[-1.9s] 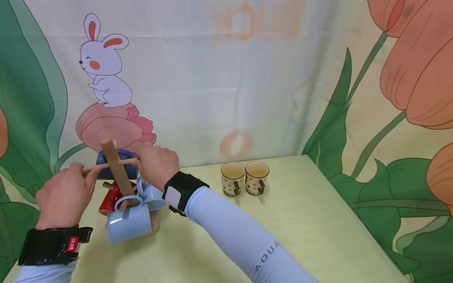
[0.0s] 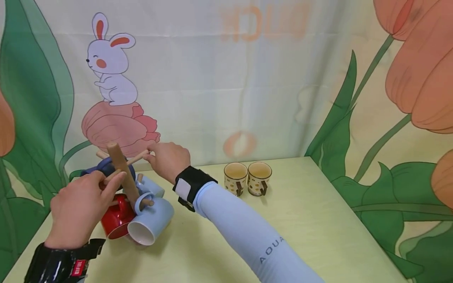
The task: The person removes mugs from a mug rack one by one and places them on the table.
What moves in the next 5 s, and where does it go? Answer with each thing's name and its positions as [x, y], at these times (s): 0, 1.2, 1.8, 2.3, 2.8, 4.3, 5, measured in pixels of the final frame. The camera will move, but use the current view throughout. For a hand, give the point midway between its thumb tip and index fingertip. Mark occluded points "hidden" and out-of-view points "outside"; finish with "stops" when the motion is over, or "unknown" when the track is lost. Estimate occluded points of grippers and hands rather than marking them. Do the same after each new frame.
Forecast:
wooden mug rack: [128, 182] [120, 162] [119, 161] [120, 162] [120, 163] [125, 179] [127, 181]
dark blue mug: [105, 171] [100, 181] [98, 181] [97, 183] [98, 184] [101, 195] [104, 196]
left hand: [121, 178] [113, 149] [113, 147] [111, 150] [109, 153] [103, 164] [103, 166]
right hand: [151, 152] [119, 184] [120, 184] [123, 184] [127, 186] [144, 182] [150, 175]

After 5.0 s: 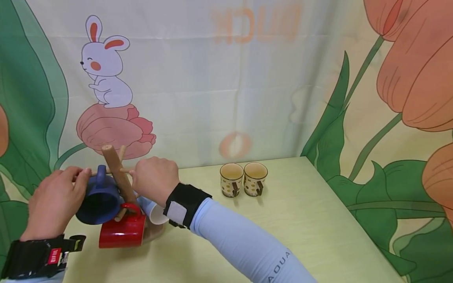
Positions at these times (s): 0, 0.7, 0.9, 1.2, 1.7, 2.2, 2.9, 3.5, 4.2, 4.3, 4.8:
dark blue mug: [98, 199] [97, 199] [97, 199] [97, 199] [98, 199] [101, 200] [86, 203] [63, 200] [122, 187] [136, 190] [181, 205]
left hand: [97, 169] [83, 174] [77, 178] [81, 189] [99, 195] [108, 198] [95, 197] [82, 195] [132, 183] [144, 183] [185, 196]
right hand: [145, 177] [150, 177] [163, 178] [173, 182] [174, 183] [175, 185] [177, 186] [183, 185] [199, 181] [200, 180] [205, 180]

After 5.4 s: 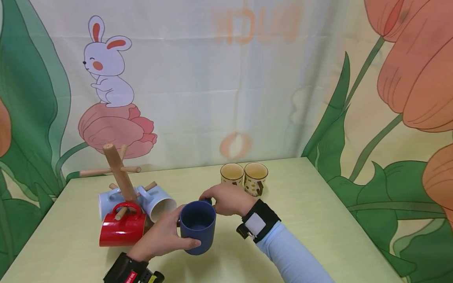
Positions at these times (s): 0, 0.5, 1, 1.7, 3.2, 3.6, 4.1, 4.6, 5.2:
dark blue mug: [198, 226] [200, 240] [197, 227] [222, 180] [281, 169] [278, 177] [275, 182] stops
left hand: [198, 215] [198, 224] [190, 209] [185, 223] [181, 229] stops
right hand: [202, 200] [210, 219] [212, 216] [230, 185] [276, 174] [273, 180] [272, 186] [272, 186] [272, 180]

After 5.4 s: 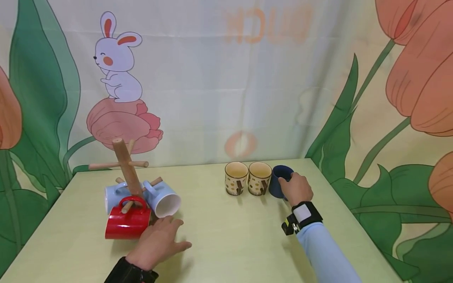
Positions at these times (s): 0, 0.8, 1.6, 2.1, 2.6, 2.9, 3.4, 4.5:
left hand: [186, 225] [180, 217] [162, 204] [149, 200] [136, 197] [129, 191] [122, 180] [132, 173]
right hand: [275, 173] [250, 166] [223, 181] [212, 187] [195, 194] [181, 200] [159, 211] [131, 209]

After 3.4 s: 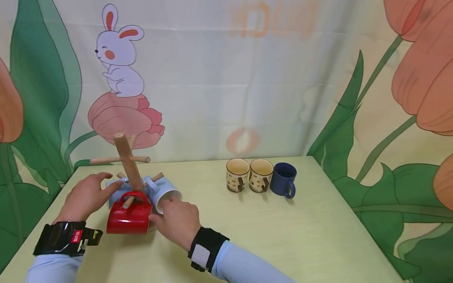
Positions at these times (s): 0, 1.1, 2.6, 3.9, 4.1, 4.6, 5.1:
light blue mug: [119, 191] [119, 191] [118, 193] [115, 204] [115, 205] [117, 207] [119, 210]
left hand: [124, 176] [133, 169] [130, 172] [127, 177] [127, 178] [126, 180] [126, 182]
right hand: [160, 207] [132, 204] [137, 206] [157, 203] [159, 202] [158, 195] [160, 190]

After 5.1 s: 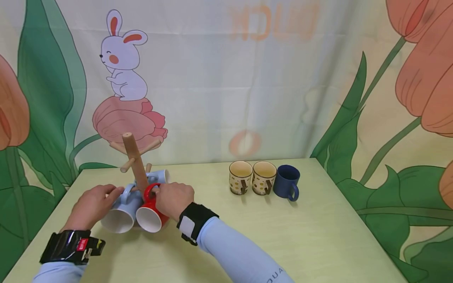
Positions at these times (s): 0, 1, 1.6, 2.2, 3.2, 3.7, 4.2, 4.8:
light blue mug: [122, 212] [129, 216] [135, 217] [139, 217] stops
left hand: [129, 185] [131, 191] [133, 194] [136, 195] [122, 193] [127, 210] [135, 214] [140, 213]
right hand: [163, 192] [165, 182] [166, 177] [167, 175] [186, 177] [192, 189] [194, 193] [199, 200]

